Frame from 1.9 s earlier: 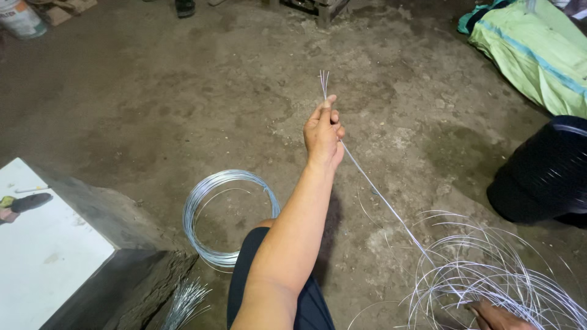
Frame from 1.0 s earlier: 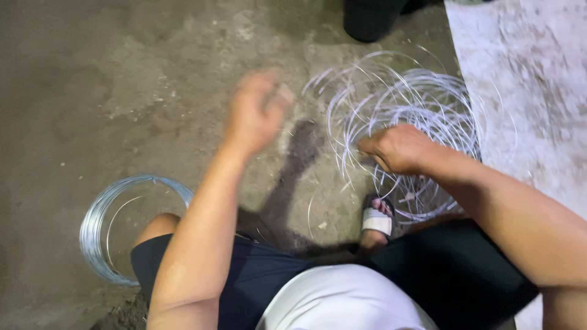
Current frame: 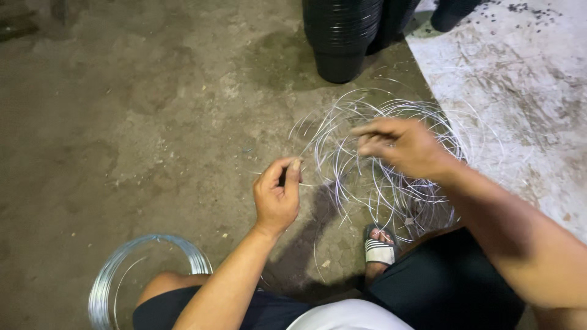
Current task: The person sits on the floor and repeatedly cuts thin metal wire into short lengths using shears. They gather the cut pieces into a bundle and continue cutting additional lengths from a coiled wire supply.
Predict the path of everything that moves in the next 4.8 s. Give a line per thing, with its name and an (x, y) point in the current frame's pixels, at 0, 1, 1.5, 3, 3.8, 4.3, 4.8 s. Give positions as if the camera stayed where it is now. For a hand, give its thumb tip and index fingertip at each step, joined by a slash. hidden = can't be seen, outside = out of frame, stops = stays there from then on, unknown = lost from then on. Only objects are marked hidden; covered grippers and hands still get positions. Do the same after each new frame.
bundle of thin wire strands: (304, 156) (321, 172) (322, 165) (291, 148) (311, 158) (308, 164) (302, 164)
left hand: (297, 166)/(300, 163) (315, 178)/(315, 178) (325, 172)/(329, 174) (294, 162)/(293, 168) (309, 171)/(313, 170) (308, 174)/(312, 171) (303, 172)/(304, 165)
right hand: (363, 151)/(352, 133) (333, 147)/(325, 152) (324, 160)/(321, 161) (418, 309)/(427, 306) (423, 293)/(422, 289) (480, 255)/(482, 253) (537, 232)/(542, 225)

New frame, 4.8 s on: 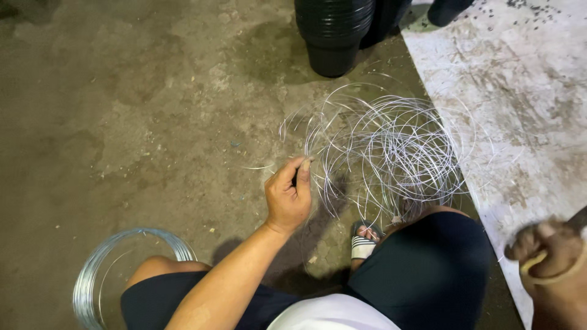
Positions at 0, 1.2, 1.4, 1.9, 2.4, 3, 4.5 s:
bundle of thin wire strands: (307, 156) (326, 176) (326, 177) (328, 175) (328, 177) (328, 178) (332, 170)
shears with yellow handle: (555, 243) (355, 182) (354, 181) (355, 179) (351, 187) (349, 185) hidden
left hand: (307, 164)/(309, 157) (324, 178)/(326, 168) (325, 178)/(327, 168) (324, 178)/(327, 167) (323, 181)/(328, 170) (323, 179)/(327, 170) (325, 174)/(330, 171)
right hand: (541, 226)/(546, 220) (346, 184)/(333, 204) (345, 183)/(333, 206) (341, 182)/(338, 206) (335, 199)/(339, 216) (334, 194)/(338, 209) (488, 173)/(478, 172)

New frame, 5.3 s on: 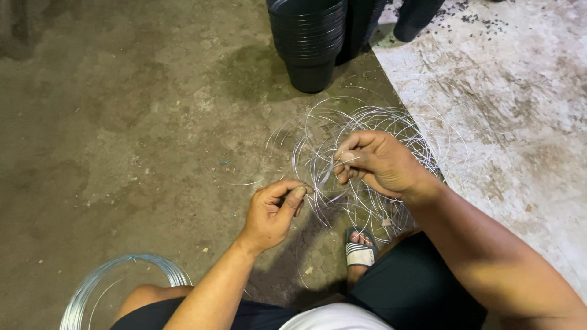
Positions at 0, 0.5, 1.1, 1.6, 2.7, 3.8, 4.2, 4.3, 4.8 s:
bundle of thin wire strands: (312, 188) (317, 189) (320, 192) (321, 197) (312, 194) (212, 193) (336, 208) (331, 213) (314, 181)
left hand: (303, 193)/(310, 193) (309, 197)/(318, 200) (310, 201)/(316, 200) (303, 205)/(309, 203) (300, 203)/(302, 205) (155, 161)/(162, 157) (252, 175)/(242, 169) (299, 193)/(302, 191) (317, 182)/(330, 177)
right hand: (348, 155)/(342, 158) (354, 161)/(350, 164) (361, 166)/(355, 157) (354, 184)/(351, 183) (334, 203)/(324, 185) (308, 215)/(304, 206) (304, 237)/(304, 231) (301, 248)/(303, 241) (290, 279)/(296, 275)

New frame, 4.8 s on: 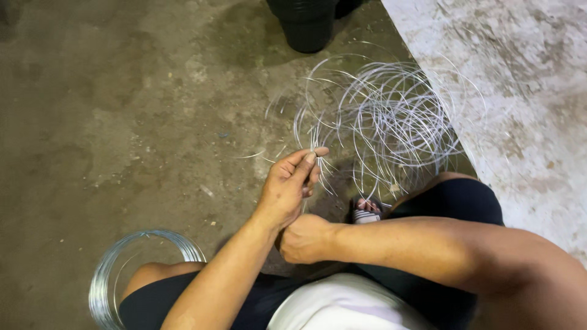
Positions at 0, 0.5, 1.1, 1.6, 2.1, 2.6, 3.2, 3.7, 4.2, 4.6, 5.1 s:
bundle of thin wire strands: (313, 156) (286, 137) (243, 123) (193, 121) (191, 120) (203, 120) (227, 126) (291, 140) (299, 142) (297, 137) (285, 136)
single thin wire strand: hidden hidden hidden hidden (325, 180) (326, 162) (340, 128) (321, 158) hidden hidden hidden
left hand: (313, 157)/(327, 150) (285, 146)/(298, 143) (245, 137)/(258, 134) (194, 128)/(207, 131) (191, 131)/(204, 131) (203, 130)/(215, 130) (226, 138)/(236, 135) (284, 151)/(291, 148) (290, 151)/(298, 151) (288, 149)/(298, 150) (284, 147)/(292, 148)
right hand: (294, 253)/(300, 249) (299, 148)/(303, 104) (321, 105)/(316, 89) (349, 157)/(354, 158) (323, 193)/(332, 183) (325, 181)/(329, 181) (346, 131)/(346, 133) (326, 163)/(330, 164) (327, 127)/(325, 115) (320, 120)/(319, 110) (304, 129)/(292, 84)

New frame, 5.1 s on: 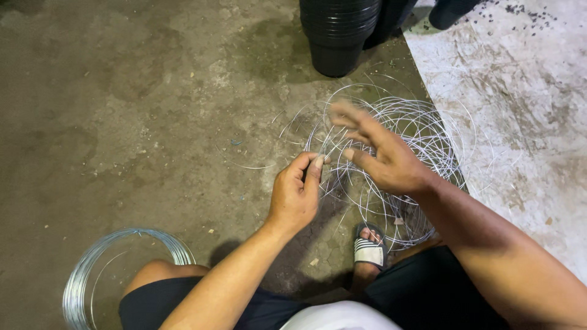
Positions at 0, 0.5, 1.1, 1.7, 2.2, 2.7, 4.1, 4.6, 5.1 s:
bundle of thin wire strands: (323, 151) (326, 153) (324, 151) (331, 146) (329, 138) hidden hidden (173, 108) (275, 121)
single thin wire strand: hidden hidden hidden hidden hidden hidden (322, 175) (339, 92) (336, 149)
left hand: (321, 162)/(327, 163) (320, 161)/(325, 162) (320, 162)/(327, 162) (321, 163)/(332, 163) (318, 157)/(326, 157) (162, 146)/(173, 150) (155, 116)/(167, 124) (172, 125)/(184, 128) (272, 136)/(280, 138)
right hand: (347, 148)/(341, 103) (342, 135)/(332, 125) (334, 147)/(326, 138) (330, 149)/(326, 150) (326, 141)/(325, 124) (377, 131)/(383, 133) (328, 175)/(330, 178) (351, 85)/(346, 83) (347, 151)/(337, 162)

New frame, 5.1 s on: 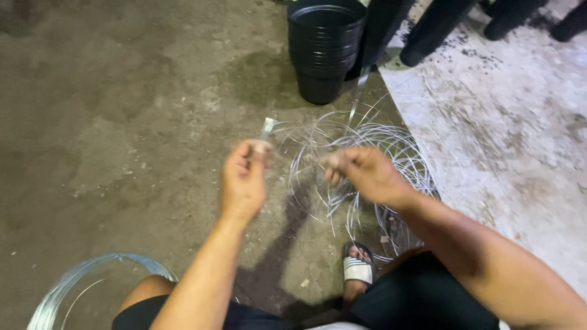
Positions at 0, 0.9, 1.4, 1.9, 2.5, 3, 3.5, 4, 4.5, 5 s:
bundle of thin wire strands: (266, 134) (278, 152) (298, 159) (292, 153) (284, 151) (303, 164) (311, 166) (309, 168) (316, 171) (319, 176)
single thin wire strand: (323, 160) (292, 229) (287, 243) (286, 231) (294, 210) hidden hidden hidden hidden hidden
left hand: (263, 148)/(271, 149) (274, 155)/(286, 156) (295, 163)/(302, 172) (290, 160)/(295, 168) (281, 159)/(289, 164) (300, 169)/(301, 175) (304, 173)/(301, 176) (303, 175)/(303, 176) (310, 184)/(313, 190) (312, 185)/(319, 192)
right hand: (332, 161)/(324, 172) (289, 247)/(289, 255) (284, 251)/(288, 261) (288, 236)/(287, 245) (299, 215)/(298, 211) (308, 191)/(306, 197) (319, 169)/(316, 172) (321, 163)/(317, 164) (317, 174)/(308, 174) (322, 174)/(323, 138)

